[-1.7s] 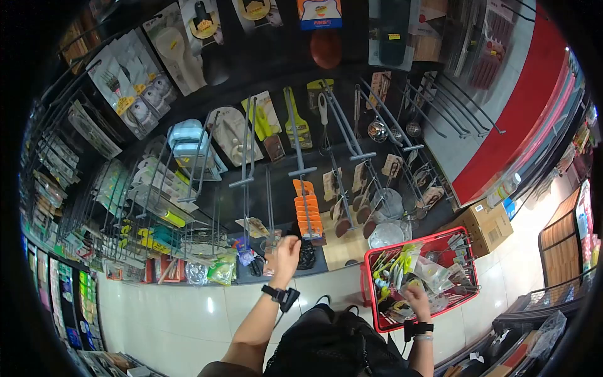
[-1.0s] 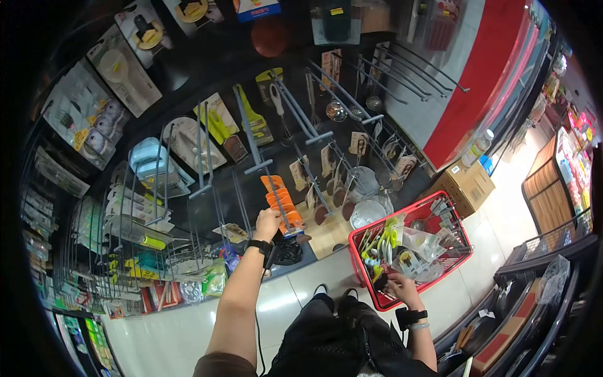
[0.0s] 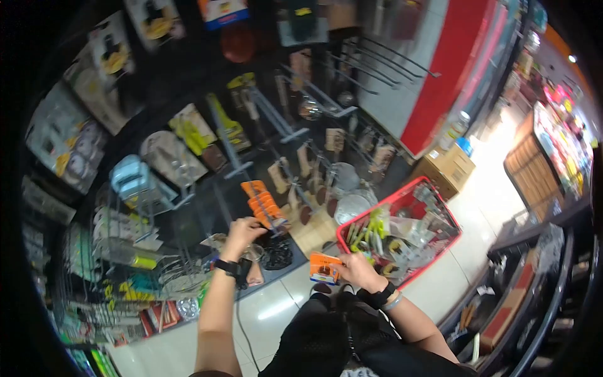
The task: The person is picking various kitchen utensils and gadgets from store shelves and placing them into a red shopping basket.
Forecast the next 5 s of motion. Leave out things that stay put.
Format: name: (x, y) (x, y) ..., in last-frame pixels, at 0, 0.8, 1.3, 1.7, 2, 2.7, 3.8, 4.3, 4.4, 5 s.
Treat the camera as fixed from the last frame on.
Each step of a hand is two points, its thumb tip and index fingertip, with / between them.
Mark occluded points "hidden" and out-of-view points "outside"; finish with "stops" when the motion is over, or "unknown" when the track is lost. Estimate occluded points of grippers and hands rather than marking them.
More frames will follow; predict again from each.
wooden spatulas on orange cards: (325, 270) (434, 251) (421, 251) (425, 251) (423, 250) (432, 258) (444, 247) (418, 247) (416, 246) (437, 250)
wooden spatulas on orange cards: (269, 213) (277, 227) (296, 253) (301, 271) (319, 278) (452, 252) (445, 248) (425, 253) (424, 253) (419, 264)
wooden spatulas on orange cards: (261, 201) (261, 201) (261, 201) (261, 201) (261, 201) (261, 201) (261, 201) (260, 206) (257, 207) (267, 222)
left hand: (255, 229)/(248, 219) (257, 222)/(257, 226) (267, 246)/(268, 250) (278, 265)/(276, 267) (293, 268)/(293, 266) (431, 228)/(432, 225) (429, 246)/(438, 237) (250, 194)/(250, 189) (239, 201)/(238, 193) (257, 220)/(256, 222)
right hand: (335, 262)/(338, 260) (457, 261)/(455, 259) (436, 260)/(433, 259) (439, 257)/(437, 256) (435, 261)/(434, 260) (438, 262)/(439, 264) (435, 254)/(453, 247) (442, 254)/(454, 255) (442, 253)/(452, 253) (444, 262)/(453, 262)

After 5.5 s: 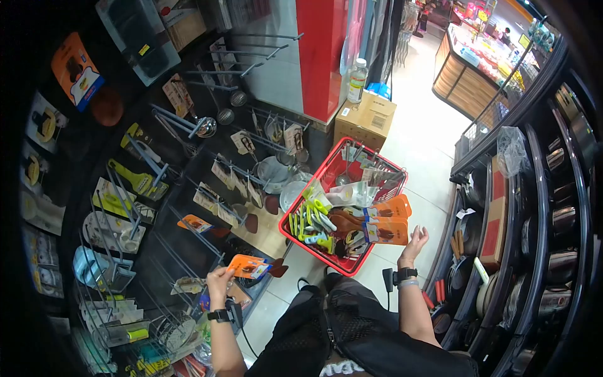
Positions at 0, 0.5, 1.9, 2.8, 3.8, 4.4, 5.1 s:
wooden spatulas on orange cards: (254, 268) (294, 271) (362, 210) (370, 212) stops
left hand: (233, 272)/(233, 270) (290, 251)/(289, 245) (268, 251)/(270, 245) (248, 315)/(247, 308) (155, 372)/(154, 371) (106, 342)/(102, 340) (108, 352)/(107, 350)
right hand: (419, 227)/(424, 227) (354, 253)/(352, 210) (363, 209)/(365, 212) (402, 227)/(402, 220) (356, 262)/(381, 253) (263, 333)/(264, 325) (181, 360)/(177, 355)

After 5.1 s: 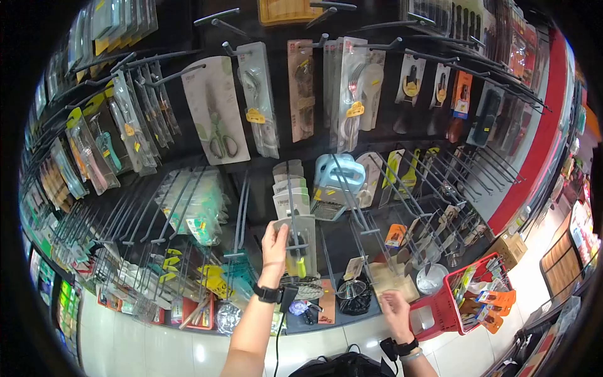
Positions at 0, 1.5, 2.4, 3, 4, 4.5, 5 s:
packaged green-handled peelers: (299, 247) (444, 323) (488, 305) (491, 305) (482, 311) hidden hidden
packaged green-handled peelers: (291, 203) (299, 254) (357, 311) (450, 288) (486, 300) (479, 295) (484, 304)
packaged green-handled peelers: (289, 185) (289, 185) (289, 185) (289, 185) (289, 185) (289, 185) (317, 200)
left hand: (284, 230)/(286, 227) (279, 227)/(282, 224) (356, 288)/(353, 293) (462, 273)/(467, 271) (474, 264)/(473, 266) (404, 263)/(407, 260) (295, 208)/(271, 202)
right hand: (377, 300)/(378, 293) (467, 312)/(468, 310) (500, 304)/(499, 306) (499, 302)/(506, 300) (498, 299)/(498, 300) (501, 305)/(505, 307) (482, 286)/(489, 284)

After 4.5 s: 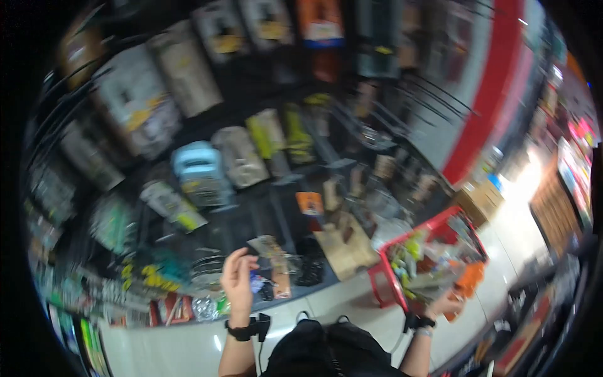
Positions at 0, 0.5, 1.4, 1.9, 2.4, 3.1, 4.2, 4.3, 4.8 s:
packaged green-handled peelers: (435, 283) (438, 298) (438, 298) (438, 298) (438, 298) (438, 298) hidden hidden hidden
packaged green-handled peelers: (173, 206) (182, 198) (179, 229) (194, 269) (318, 287) (456, 268) hidden hidden hidden
left hand: (255, 260)/(260, 257) (172, 206)/(160, 203) (158, 222)/(158, 216) (179, 261)/(179, 259) (317, 277)/(323, 262) (316, 269)/(318, 265) (264, 295)/(262, 285) (242, 298)/(240, 290) (120, 250)/(114, 246)
right hand: (463, 300)/(468, 304) (427, 278)/(439, 276) (366, 272)/(371, 261) (257, 280)/(258, 264) (338, 289)/(339, 282) (472, 272)/(471, 272) (401, 273)/(413, 263) (386, 272)/(395, 260) (320, 283)/(322, 273)

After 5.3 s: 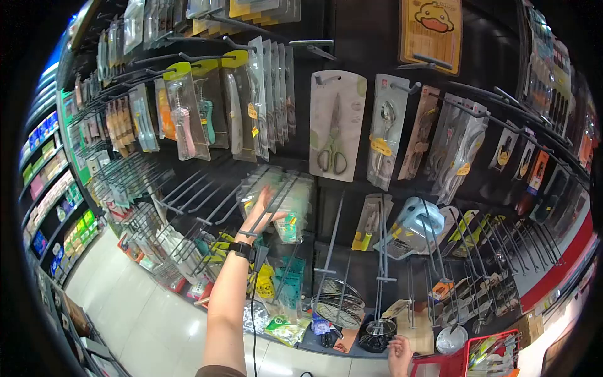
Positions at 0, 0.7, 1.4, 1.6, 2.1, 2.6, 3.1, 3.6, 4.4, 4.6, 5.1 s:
clear bags of floss picks with teal labels: (290, 221) (300, 223) (267, 265) (263, 277) (317, 320) (339, 333) (331, 334) (307, 331) (303, 329) (305, 338) (330, 332)
clear bags of floss picks with teal labels: hidden hidden (298, 202) (298, 202) (298, 202) (301, 204) (289, 224) (276, 263) (263, 274) (293, 300) (328, 320)
left hand: (287, 213)/(271, 185) (292, 204)/(290, 197) (251, 244)/(256, 238) (253, 258)/(257, 253) (291, 239)/(288, 225) (296, 192)/(287, 183) (275, 216)/(276, 210) (251, 251)/(256, 246) (248, 268)/(246, 266) (285, 292)/(285, 286) (241, 214)/(229, 199)
right hand: (392, 346)/(393, 339) (374, 324)/(373, 322) (332, 331)/(328, 325) (315, 325)/(314, 306) (333, 309)/(330, 305) (352, 320)/(349, 315) (339, 321)/(335, 315) (313, 315)/(309, 312) (311, 318)/(307, 313) (309, 318)/(305, 312) (336, 315)/(332, 310)

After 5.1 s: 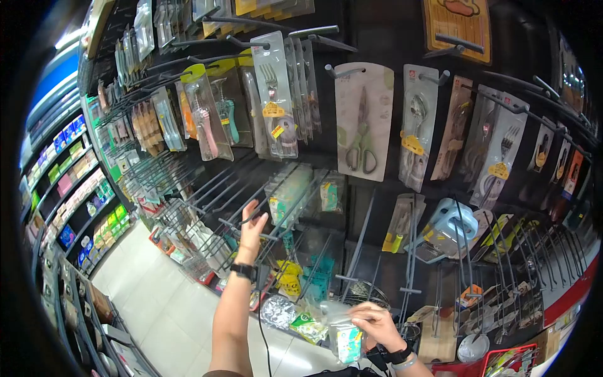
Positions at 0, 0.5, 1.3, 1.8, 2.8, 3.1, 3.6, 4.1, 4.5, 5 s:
clear bags of floss picks with teal labels: (347, 339) (357, 336) (339, 345) (365, 363) (523, 371) (517, 368) (509, 372) (539, 359) stops
clear bags of floss picks with teal labels: (343, 330) (355, 326) (336, 336) (370, 353) (526, 370) (520, 366) (513, 371) hidden hidden hidden
clear bags of floss picks with teal labels: (285, 201) (286, 202) (248, 248) (279, 289) (469, 366) (500, 361) (510, 373) (508, 374) (501, 376) (508, 374)
left hand: (267, 214)/(256, 199) (279, 193)/(276, 174) (238, 221)/(239, 223) (251, 263)/(253, 264) (471, 346)/(470, 347) (503, 345)/(501, 346) (521, 360)/(520, 362) (509, 364)/(506, 365) (502, 360)/(499, 361) (488, 363)/(487, 364)
right hand: (354, 323)/(351, 318) (367, 326)/(365, 321) (351, 331)/(350, 325) (361, 348)/(360, 343) (529, 370)/(527, 369) (520, 367)/(518, 366) (510, 374)/(514, 372) outside/(509, 375) outside/(508, 373) (507, 376)/(519, 374)

